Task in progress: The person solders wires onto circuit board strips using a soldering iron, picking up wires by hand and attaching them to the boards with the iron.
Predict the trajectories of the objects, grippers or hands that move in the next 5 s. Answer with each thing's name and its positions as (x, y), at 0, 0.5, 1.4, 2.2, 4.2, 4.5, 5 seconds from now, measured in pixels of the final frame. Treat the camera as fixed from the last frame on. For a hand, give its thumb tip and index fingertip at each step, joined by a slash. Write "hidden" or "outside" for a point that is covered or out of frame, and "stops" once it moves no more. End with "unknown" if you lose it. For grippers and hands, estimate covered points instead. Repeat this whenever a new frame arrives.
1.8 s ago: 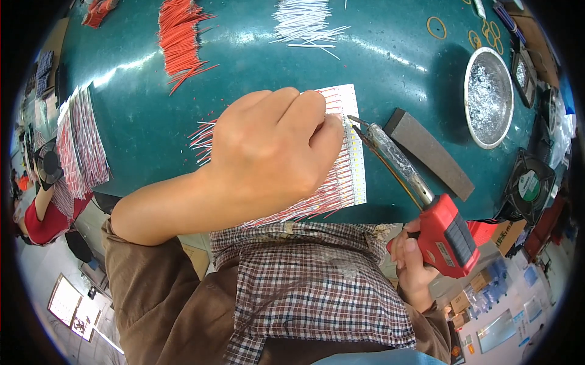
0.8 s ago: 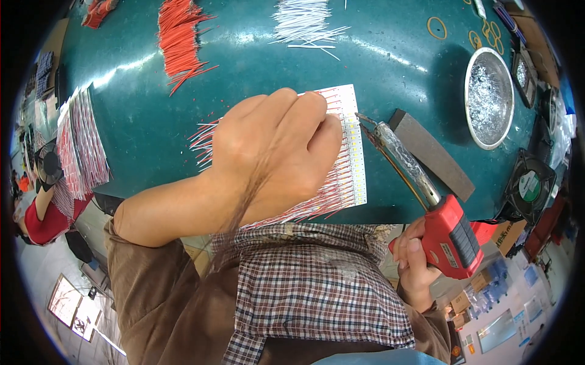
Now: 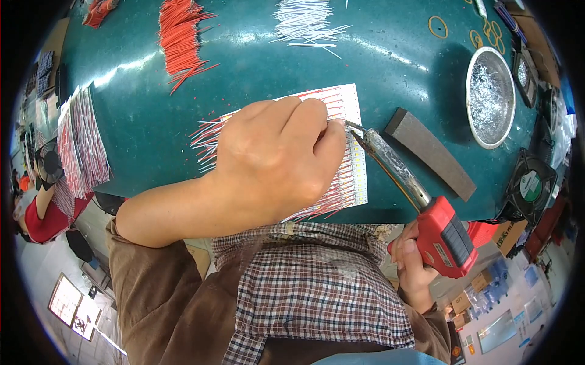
red soldering gun: (430, 213) (438, 215) (433, 218) (437, 220) (433, 224) stops
left hand: (310, 139)/(334, 122) (308, 139)/(332, 123) (312, 148)/(334, 131) (310, 152)/(334, 133) (317, 154)/(337, 142) stops
right hand: (403, 240)/(407, 234) (411, 242)/(412, 233) (405, 246)/(408, 235) (409, 247)/(414, 231) (405, 251)/(409, 241) stops

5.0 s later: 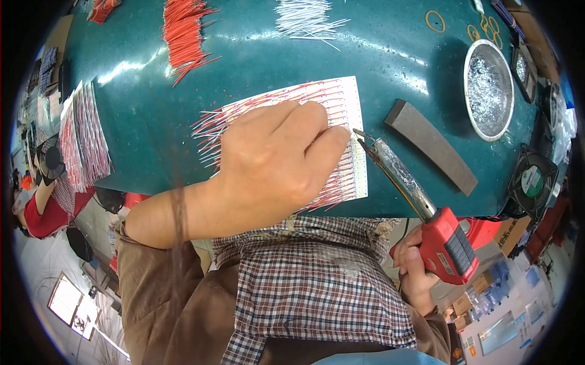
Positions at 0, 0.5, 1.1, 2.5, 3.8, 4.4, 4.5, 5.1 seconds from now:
left hand: (314, 143)/(338, 131) (315, 150)/(338, 136) (316, 154)/(339, 140) (327, 135)/(319, 136) (319, 141)/(319, 135) (325, 146)/(329, 143) stops

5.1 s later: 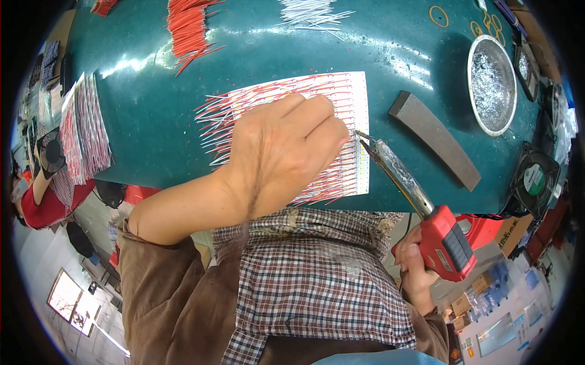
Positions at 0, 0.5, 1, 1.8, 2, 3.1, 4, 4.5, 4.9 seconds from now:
red soldering gun: (432, 219) (441, 220) (449, 218) (453, 215) (449, 221) (431, 222) (434, 227) stops
small bunch of white wires: hidden hidden (336, 32) (323, 28) hidden hidden hidden hidden hidden
left hand: (329, 140)/(333, 136) (329, 139)/(334, 135) (323, 66)/(326, 57) (312, 42)/(309, 32) (315, 121)/(334, 108) (313, 152)/(333, 140) (324, 158)/(344, 145) (322, 161)/(345, 147) (326, 157)/(339, 148)
right hand: (406, 246)/(410, 241) (414, 246)/(418, 238) (421, 243)/(422, 237) (426, 239)/(423, 239) (423, 244)/(422, 240) (404, 248)/(408, 243) (408, 251)/(411, 236) (405, 252)/(408, 241) (405, 251)/(408, 241)

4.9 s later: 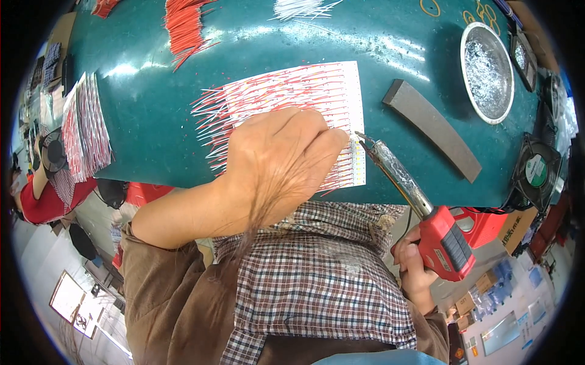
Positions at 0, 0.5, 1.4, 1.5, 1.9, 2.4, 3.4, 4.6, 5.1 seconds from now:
left hand: (321, 148)/(334, 138) (318, 150)/(339, 138) (323, 144)/(335, 131) (323, 145)/(335, 132) (328, 144)/(334, 133) (322, 154)/(338, 142) (320, 151)/(339, 135) (319, 152)/(342, 133) (320, 152)/(344, 131)

